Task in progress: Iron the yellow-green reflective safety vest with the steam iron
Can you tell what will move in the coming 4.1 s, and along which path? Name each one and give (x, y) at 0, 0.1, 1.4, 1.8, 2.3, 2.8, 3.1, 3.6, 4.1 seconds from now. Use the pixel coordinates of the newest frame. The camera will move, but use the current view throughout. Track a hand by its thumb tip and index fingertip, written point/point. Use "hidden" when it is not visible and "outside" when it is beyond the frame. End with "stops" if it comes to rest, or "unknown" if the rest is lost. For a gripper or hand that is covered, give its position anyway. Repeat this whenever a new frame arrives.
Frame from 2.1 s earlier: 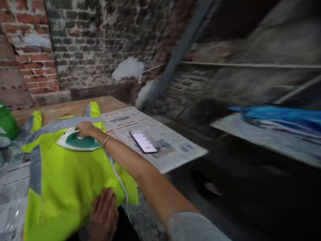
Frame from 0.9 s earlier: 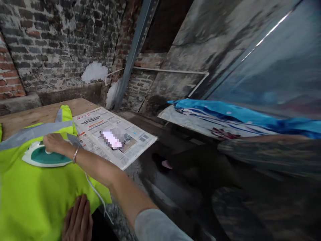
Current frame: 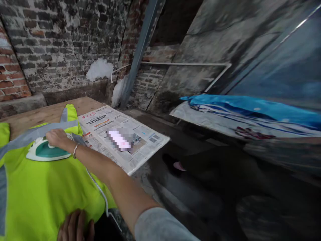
white and teal steam iron: (49, 149) (48, 146) (49, 143) (54, 169) (52, 156) (54, 147) (57, 182) (52, 155) (55, 150)
right hand: (49, 139)/(48, 140) (49, 135)/(47, 136) (50, 135)/(50, 134) (54, 161)/(54, 158) (53, 147)/(52, 144) (54, 139)/(52, 137) (55, 172)/(56, 168) (53, 146)/(52, 144) (53, 145)/(52, 142)

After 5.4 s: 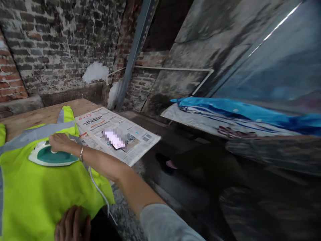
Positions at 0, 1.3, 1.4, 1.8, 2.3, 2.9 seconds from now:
white and teal steam iron: (53, 154) (57, 168) (60, 183) (54, 166) (55, 151) (52, 174)
right hand: (53, 147)/(50, 144) (56, 162)/(55, 158) (57, 174)/(57, 170) (51, 158)/(50, 154) (54, 148)/(54, 143) (52, 164)/(50, 159)

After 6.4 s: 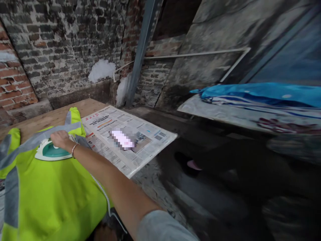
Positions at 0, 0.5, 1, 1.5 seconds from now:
white and teal steam iron: (54, 150) (57, 163) (52, 155) (63, 176)
right hand: (54, 138)/(53, 139) (57, 155)/(55, 151) (51, 145)/(50, 146) (60, 168)/(58, 165)

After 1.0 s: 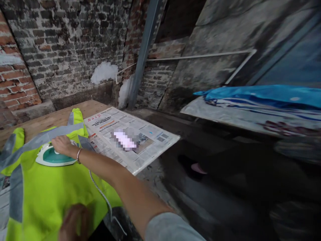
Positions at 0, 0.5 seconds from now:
white and teal steam iron: (57, 155) (66, 176)
left hand: (86, 217)/(90, 210) (31, 183)/(35, 176)
right hand: (56, 145)/(55, 146) (64, 167)/(62, 165)

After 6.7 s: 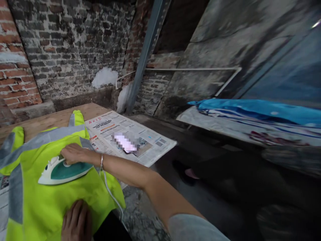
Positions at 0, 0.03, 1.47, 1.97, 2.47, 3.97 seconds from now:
white and teal steam iron: (66, 171) (66, 175) (66, 184) (63, 156) (67, 162) (71, 181)
right hand: (66, 162)/(65, 159) (66, 165)/(65, 162) (68, 171)/(67, 167) (64, 147)/(62, 145) (68, 155)/(67, 152) (71, 173)/(69, 168)

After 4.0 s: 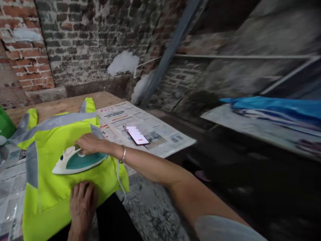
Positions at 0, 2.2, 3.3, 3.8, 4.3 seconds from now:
white and teal steam iron: (80, 160) (74, 132) (75, 130) (84, 166) (76, 138)
right hand: (80, 153)/(78, 149) (75, 127)/(74, 123) (75, 123)/(74, 119) (83, 158)/(82, 155) (74, 131)/(74, 128)

